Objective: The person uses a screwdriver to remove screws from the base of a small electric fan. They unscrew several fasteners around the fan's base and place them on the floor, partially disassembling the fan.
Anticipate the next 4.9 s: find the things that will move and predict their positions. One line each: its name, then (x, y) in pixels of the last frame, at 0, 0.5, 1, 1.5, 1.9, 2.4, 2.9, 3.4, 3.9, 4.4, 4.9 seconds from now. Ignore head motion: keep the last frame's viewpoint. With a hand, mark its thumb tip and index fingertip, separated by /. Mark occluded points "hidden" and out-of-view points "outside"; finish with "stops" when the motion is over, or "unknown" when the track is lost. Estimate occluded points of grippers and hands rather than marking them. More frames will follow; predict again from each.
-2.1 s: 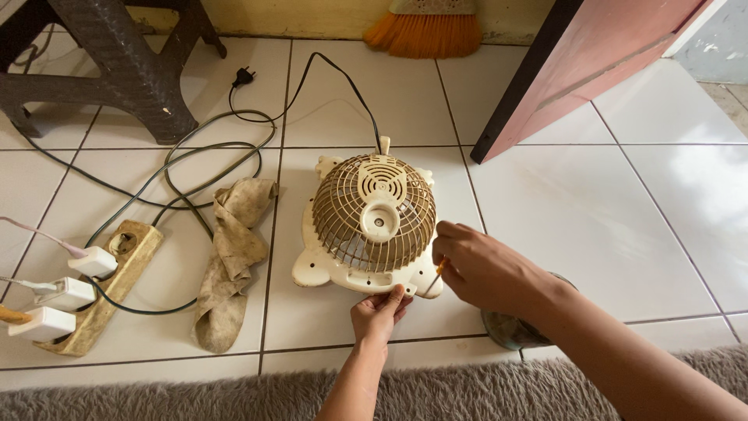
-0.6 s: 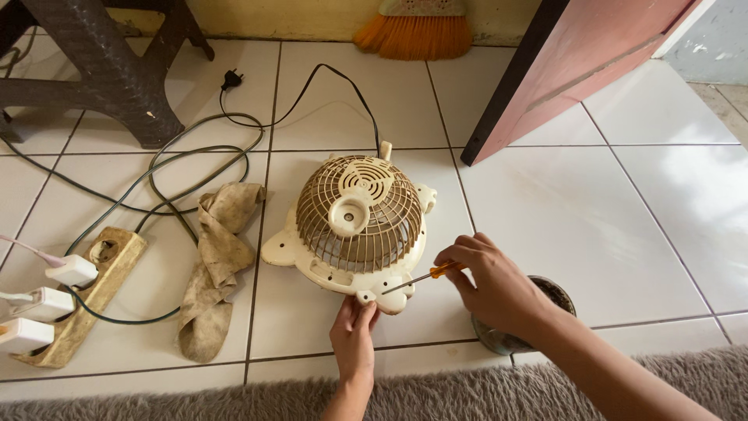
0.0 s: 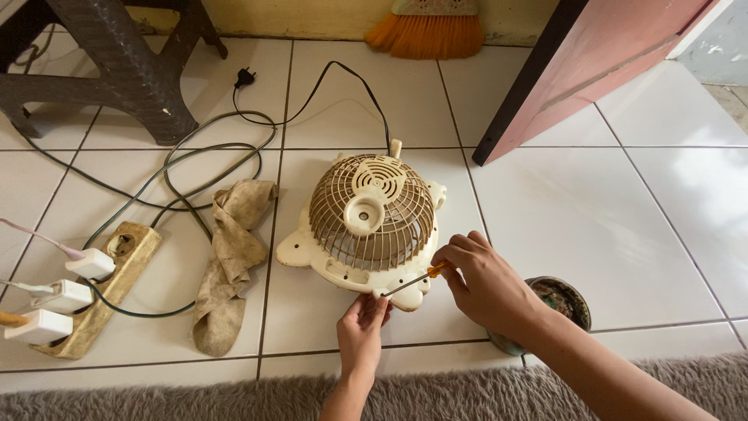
orange-handled screwdriver: (428, 275) (429, 274) (431, 274) (426, 276) (424, 276) (404, 280) (431, 274) (487, 247) (453, 269) (421, 277) (419, 268)
right hand: (444, 267)/(435, 268) (449, 267)/(439, 264) (449, 267)/(440, 267) (445, 272)/(435, 267) (443, 273)/(431, 267) (430, 272)/(408, 274) (445, 267)/(435, 264) (505, 235)/(500, 241) (464, 269)/(461, 263) (446, 275)/(434, 276) (418, 255)/(418, 234)

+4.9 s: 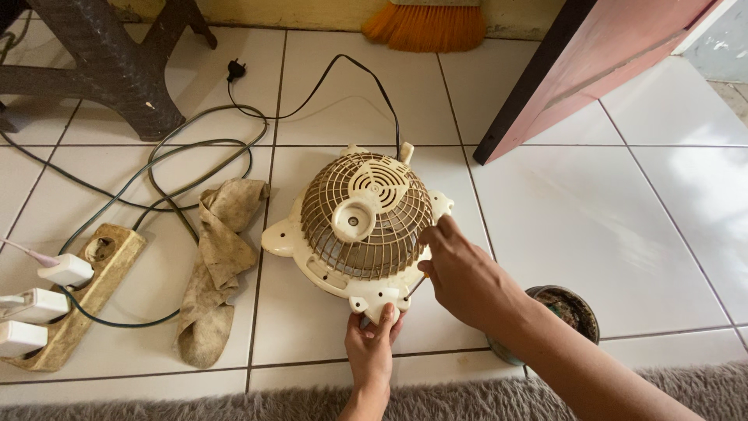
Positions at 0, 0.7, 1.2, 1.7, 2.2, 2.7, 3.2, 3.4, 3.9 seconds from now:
orange-handled screwdriver: (422, 280) (414, 286) (429, 293) (413, 292) (419, 288) (409, 288) (423, 287) (436, 286) (403, 290)
right hand: (421, 265)/(421, 242) (423, 269)/(422, 263) (427, 281)/(460, 293) (413, 282)/(434, 275) (441, 287)/(450, 285) (428, 275)/(425, 273) (444, 279)/(444, 272) (452, 288)/(461, 278) (422, 272)/(419, 271)

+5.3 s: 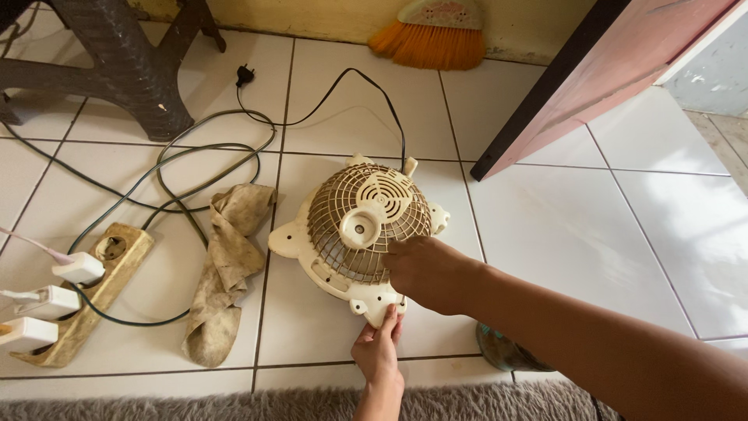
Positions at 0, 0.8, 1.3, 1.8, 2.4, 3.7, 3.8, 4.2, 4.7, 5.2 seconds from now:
orange-handled screwdriver: (403, 298) (406, 296) (407, 296) (419, 287) (402, 299) hidden hidden hidden (408, 292) (412, 280)
right hand: (417, 283)/(420, 285) (423, 303)/(425, 295) (421, 286)/(420, 284) (443, 281)/(443, 278) (417, 284)/(417, 285) (419, 301)/(420, 286) (426, 304)/(431, 294) (415, 291)/(408, 282) (419, 277)/(407, 265) (405, 276)/(404, 260)

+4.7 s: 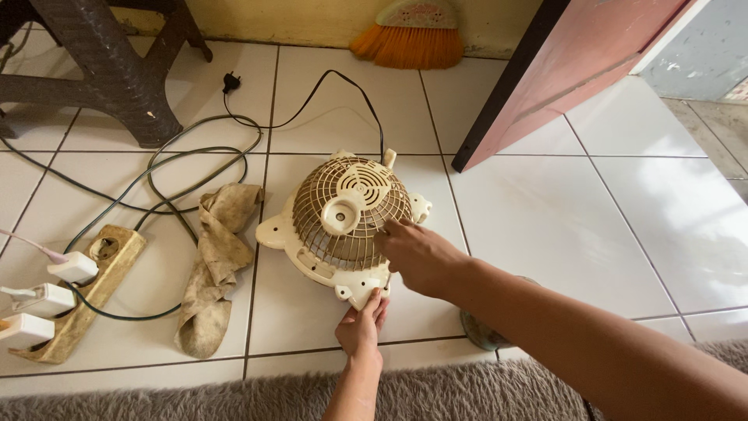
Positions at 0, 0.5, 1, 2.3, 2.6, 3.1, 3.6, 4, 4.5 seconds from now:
orange-handled screwdriver: (389, 277) (391, 264) (397, 266) (400, 266) (397, 269) (400, 274) (394, 280) (402, 273) (434, 261)
right hand: (400, 263)/(388, 252) (384, 261)/(383, 246) (399, 255)/(383, 233) (398, 265)/(388, 246) (394, 258)/(381, 241) (398, 264)/(399, 246) (395, 272)/(397, 247) (412, 270)/(410, 260) (443, 259)/(449, 259)

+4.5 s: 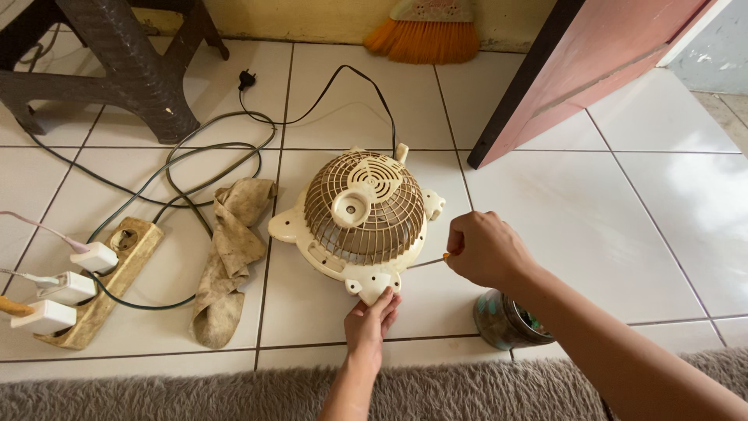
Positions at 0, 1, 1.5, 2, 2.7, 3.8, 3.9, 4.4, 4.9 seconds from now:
orange-handled screwdriver: (443, 258) (435, 268) (422, 271) (419, 271) (418, 274) (434, 267) (451, 267) (424, 275) (374, 268)
pink plastic bow piece: hidden hidden hidden hidden hidden (421, 277) (424, 268) (427, 258) (427, 255)
left hand: (392, 291)/(384, 289) (363, 292)/(351, 272) (361, 289)/(359, 279) (358, 289)/(355, 284) (360, 298)/(355, 291) (344, 300)/(337, 284) (343, 293)/(334, 277) (347, 284)/(339, 278) (348, 288)/(338, 284)
right hand: (452, 257)/(458, 257) (415, 293)/(419, 268) (394, 287)/(403, 271) (392, 288)/(403, 281) (395, 290)/(406, 285) (426, 291)/(431, 280) (437, 284)/(443, 276) (415, 276)/(410, 269) (364, 284)/(366, 273)

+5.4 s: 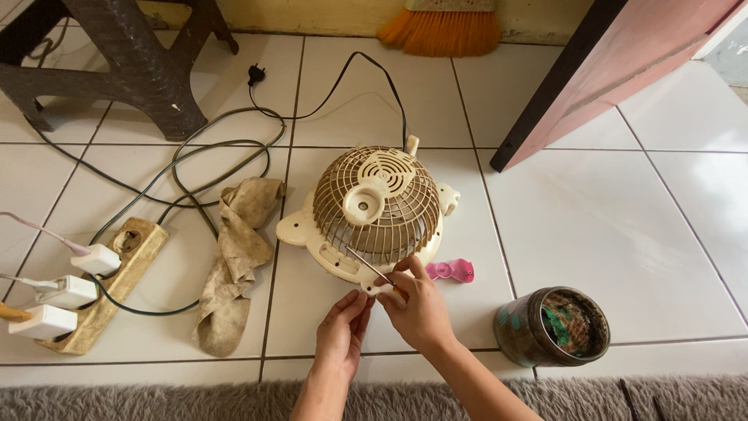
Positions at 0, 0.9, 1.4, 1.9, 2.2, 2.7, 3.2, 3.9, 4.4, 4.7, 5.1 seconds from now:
orange-handled screwdriver: (388, 281) (378, 278) (477, 278) (533, 268) (511, 272) (451, 265) (400, 284) (395, 286) (395, 285) (395, 284) (413, 267)
dark open jar: (552, 327) (552, 327) (552, 327) (628, 336) stops
left hand: (359, 299)/(359, 293) (355, 299)/(357, 294) (399, 302)/(400, 296) (416, 308)/(409, 297) (405, 296)/(401, 291) (373, 296)/(377, 291) (372, 296)/(376, 291) (370, 296)/(372, 297) (371, 294)/(369, 303) (375, 296)/(371, 301) (378, 295)/(377, 300)
right hand: (383, 296)/(379, 283) (375, 287)/(377, 282) (462, 286)/(467, 289) (513, 272)/(517, 273) (497, 282)/(502, 280) (437, 275)/(433, 267) (396, 297)/(392, 283) (393, 297)/(389, 283) (391, 298)/(390, 285) (394, 293)/(393, 286) (409, 282)/(409, 277)

